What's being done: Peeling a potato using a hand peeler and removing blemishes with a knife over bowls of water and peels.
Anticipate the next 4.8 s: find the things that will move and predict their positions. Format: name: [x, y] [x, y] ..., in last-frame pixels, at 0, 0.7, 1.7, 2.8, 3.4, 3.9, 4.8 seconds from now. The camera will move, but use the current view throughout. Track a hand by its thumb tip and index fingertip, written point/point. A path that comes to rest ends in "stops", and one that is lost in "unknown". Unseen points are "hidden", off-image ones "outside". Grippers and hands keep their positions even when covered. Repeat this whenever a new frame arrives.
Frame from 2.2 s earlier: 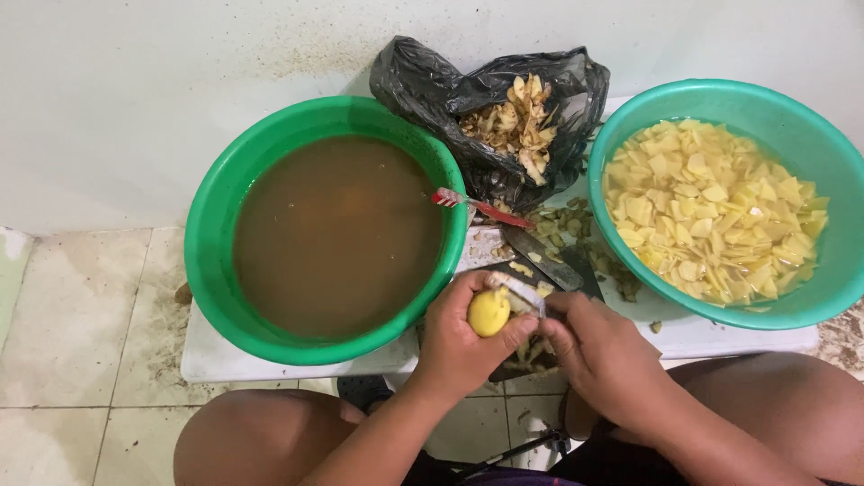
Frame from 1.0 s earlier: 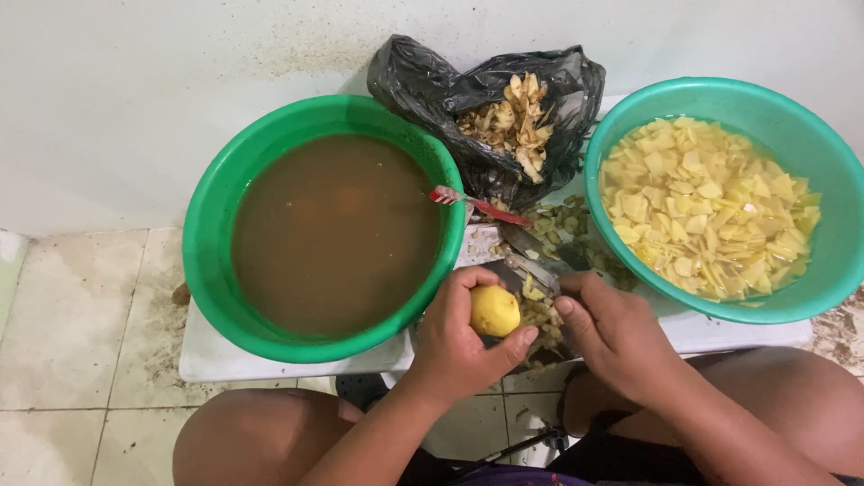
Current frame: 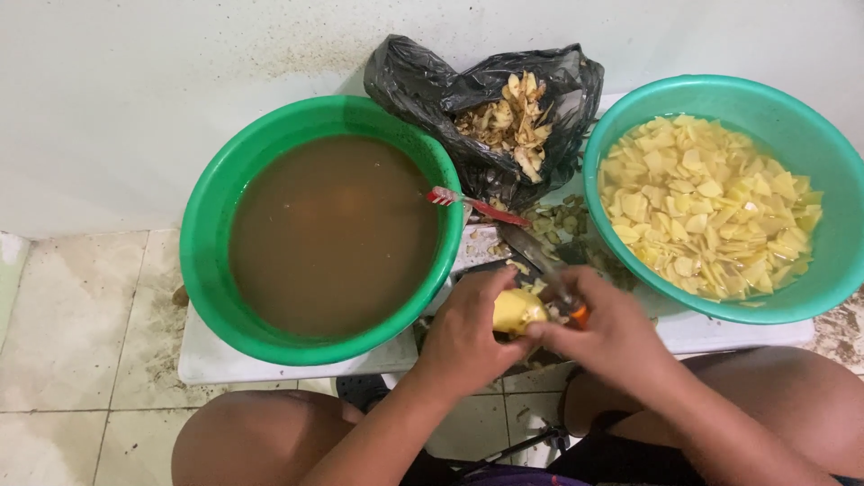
peeled yellow potato: [517, 312] [506, 315] [492, 292] [494, 302] [487, 293] [484, 311] [486, 298]
orange-handled peeler: [562, 294] [553, 301] [558, 282] [553, 286] [532, 316] [543, 294] [552, 294]
left hand: [530, 332]/[510, 267] [495, 307]/[504, 292] [515, 313]/[497, 270] [518, 332]/[493, 277] [511, 329]/[500, 264] [516, 326]/[496, 296] [518, 316]/[499, 278]
right hand: [533, 321]/[554, 286] [556, 314]/[556, 273] [564, 304]/[573, 274] [567, 304]/[575, 282] [546, 337]/[548, 312] [551, 322]/[558, 289] [553, 316]/[567, 275]

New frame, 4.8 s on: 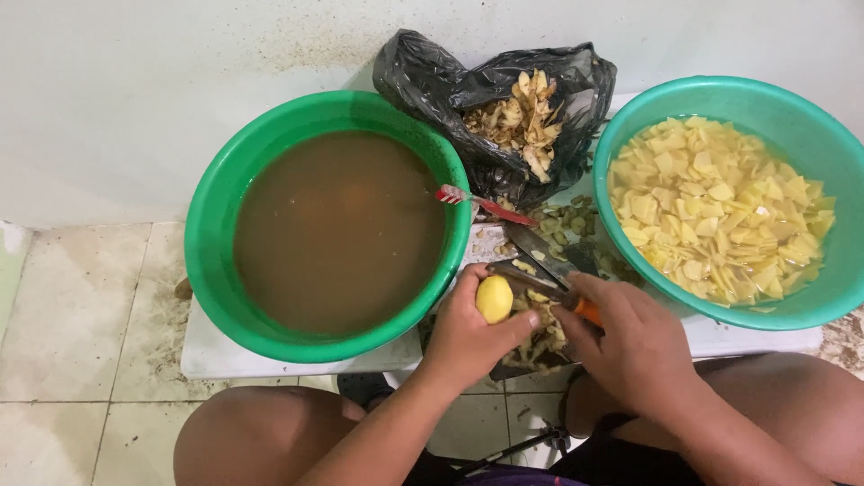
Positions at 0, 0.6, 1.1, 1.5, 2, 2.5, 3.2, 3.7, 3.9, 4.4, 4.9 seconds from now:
peeled yellow potato: [494, 298] [494, 295] [498, 304] [499, 308] [497, 296] [489, 284] [475, 286] [492, 279] [493, 280] [486, 290] [480, 286]
orange-handled peeler: [562, 296] [563, 299] [574, 295] [578, 289] [570, 292] [536, 322] [565, 284] [532, 322] [530, 325] [540, 308] [564, 301]
left hand: [526, 318]/[507, 279] [530, 333]/[499, 265] [526, 328]/[505, 276] [487, 281]/[506, 273] [487, 289]/[499, 249] [511, 333]/[488, 245] [480, 301]/[479, 253] [504, 341]/[480, 234] [515, 339]/[486, 237] [525, 324]/[489, 256] [490, 297]/[482, 252]
right hand: [562, 318]/[577, 277] [555, 327]/[567, 277] [551, 330]/[570, 278] [561, 307]/[577, 263] [568, 314]/[583, 274] [551, 341]/[554, 325] [566, 305]/[581, 284] [545, 342]/[552, 320] [545, 345]/[550, 329] [550, 328]/[561, 312] [567, 317]/[583, 292]

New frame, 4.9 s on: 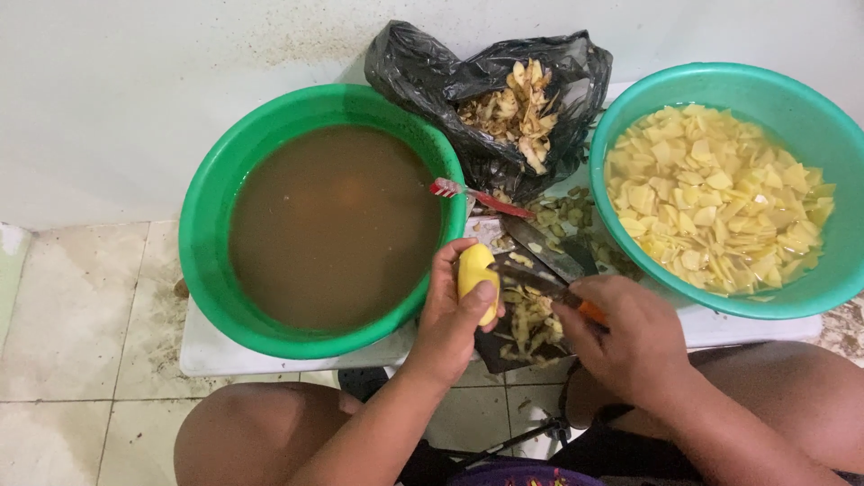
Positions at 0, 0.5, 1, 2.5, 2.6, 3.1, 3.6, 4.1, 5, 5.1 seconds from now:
peeled yellow potato: [477, 279] [490, 278] [485, 289] [483, 286] [482, 285] [478, 288] [487, 290] [477, 281] [507, 310] [509, 305]
orange-handled peeler: [562, 294] [535, 307] [552, 283] [524, 313] [523, 304] [553, 295] [565, 282] [519, 331] [541, 290] [555, 283]
left hand: [487, 291]/[478, 245] [503, 331]/[486, 234] [516, 310]/[489, 260] [516, 333]/[489, 244] [513, 320]/[486, 243] [491, 307]/[484, 247] [494, 295]/[487, 250] [451, 270]/[477, 247] [522, 346]/[517, 270] [524, 350]/[521, 263]
right hand: [565, 310]/[581, 285] [549, 326]/[550, 294] [557, 307]/[560, 279] [541, 343]/[533, 315] [544, 333]/[535, 308] [554, 311]/[563, 279] [563, 303]/[575, 267] [533, 350]/[525, 322] [549, 318]/[554, 290] [560, 308]/[564, 278]

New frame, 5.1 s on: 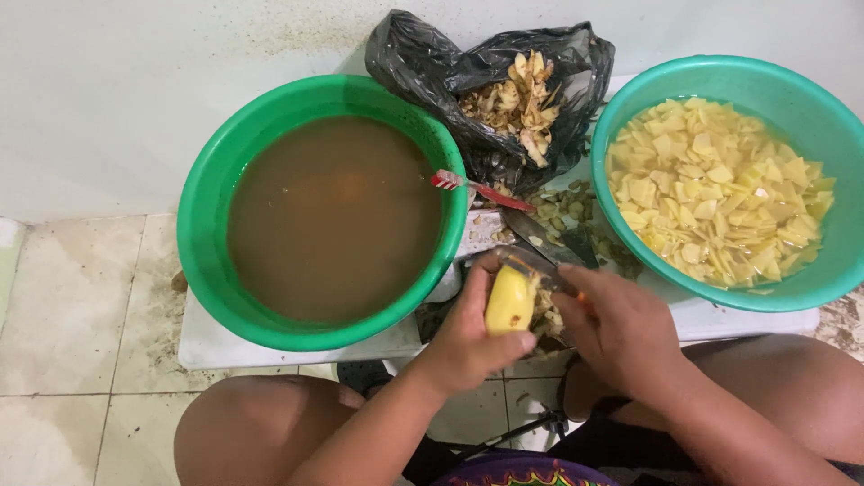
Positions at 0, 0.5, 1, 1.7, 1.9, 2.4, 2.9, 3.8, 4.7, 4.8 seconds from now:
peeled yellow potato: [510, 301] [504, 298] [497, 288] [508, 292] [518, 291] [499, 283] [499, 276] stops
orange-handled peeler: [556, 279] [558, 292] [561, 292] [587, 261] [579, 271] [557, 290] [537, 305] [562, 272] [542, 303] [539, 304]
left hand: [526, 346]/[522, 259] [534, 316]/[514, 265] [547, 327]/[500, 253] [506, 322]/[517, 259] [517, 326]/[513, 272] [485, 278]/[486, 231] [521, 325]/[502, 235] [523, 301]/[489, 255] [513, 319]/[489, 229] [516, 319]/[489, 227]
right hand: [562, 304]/[566, 274] [556, 310]/[570, 279] [558, 324]/[557, 267] [561, 296]/[590, 247] [551, 303]/[571, 250] [566, 310]/[573, 278] [559, 332]/[547, 313] [571, 299]/[570, 286] [554, 323]/[553, 297] [552, 326]/[555, 303]

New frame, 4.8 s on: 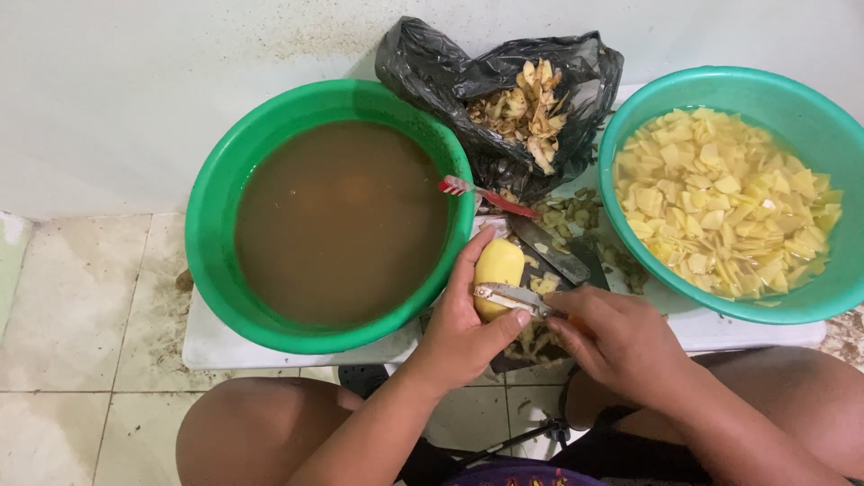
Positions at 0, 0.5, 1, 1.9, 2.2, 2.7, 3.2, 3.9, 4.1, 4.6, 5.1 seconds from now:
peeled yellow potato: [498, 277] [494, 284] [492, 280] [477, 288] [472, 280] [439, 293] [392, 236] [385, 228] [390, 233] [406, 179] [672, 138]
orange-handled peeler: [543, 308] [542, 295] [574, 282] [592, 266] [585, 272] [585, 279] [601, 276] [614, 279] [610, 280] [651, 267] [803, 217]
left hand: [520, 322]/[495, 230] [526, 311]/[501, 248] [519, 304]/[491, 252] [449, 273]/[496, 246] [445, 266]/[480, 226] [425, 311]/[465, 249] [419, 251]/[398, 206] [384, 253]/[387, 206] [386, 263]/[386, 226] [425, 203]/[395, 172] [659, 176]/[660, 126]
right hand: [555, 329]/[558, 307] [555, 320]/[559, 299] [580, 295]/[593, 279] [585, 286]/[607, 253] [578, 292]/[596, 259] [576, 293]/[592, 260] [590, 289]/[609, 254] [598, 286]/[615, 247] [595, 288]/[612, 249] [625, 279]/[647, 236] [766, 228]/[807, 196]

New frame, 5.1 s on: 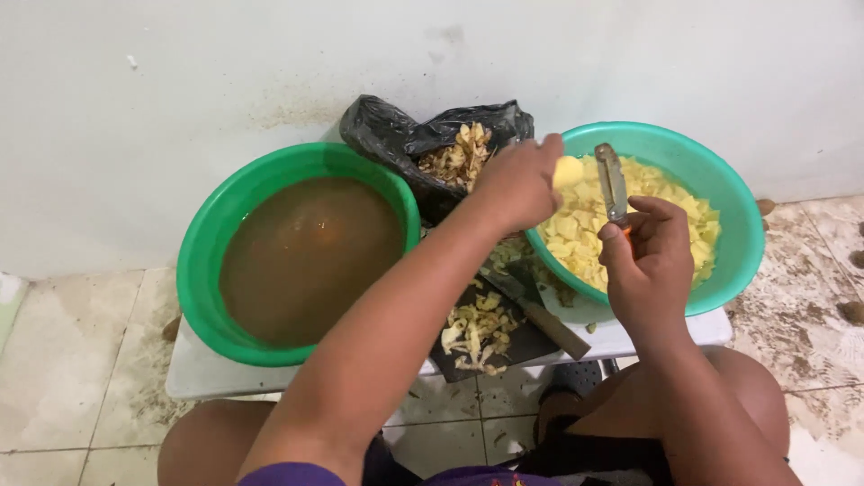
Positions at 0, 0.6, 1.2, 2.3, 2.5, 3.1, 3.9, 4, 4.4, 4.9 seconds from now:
peeled yellow potato: [566, 171] [572, 194] stops
orange-handled peeler: [617, 213] [534, 247] [453, 296] [393, 272] stops
red and white toothbrush: [434, 225] [434, 225] [434, 225] [448, 229] [442, 232] [431, 232] [379, 259] [366, 283] [383, 258] [368, 292]
left hand: [551, 199]/[547, 162] [441, 187]/[446, 148] [335, 267]/[326, 242] [316, 268]/[313, 217] [316, 263]/[327, 239] [325, 277]/[319, 237] [335, 282]/[324, 242] [334, 280]/[322, 238] stops
right hand: [614, 228]/[635, 203] [544, 264]/[545, 252] [495, 310]/[503, 303] [458, 241]/[461, 228] [446, 237]/[453, 231] [447, 250]/[436, 223] [402, 283]/[396, 259] [397, 301]/[379, 269] [402, 294]/[393, 265] [403, 310]/[388, 277]

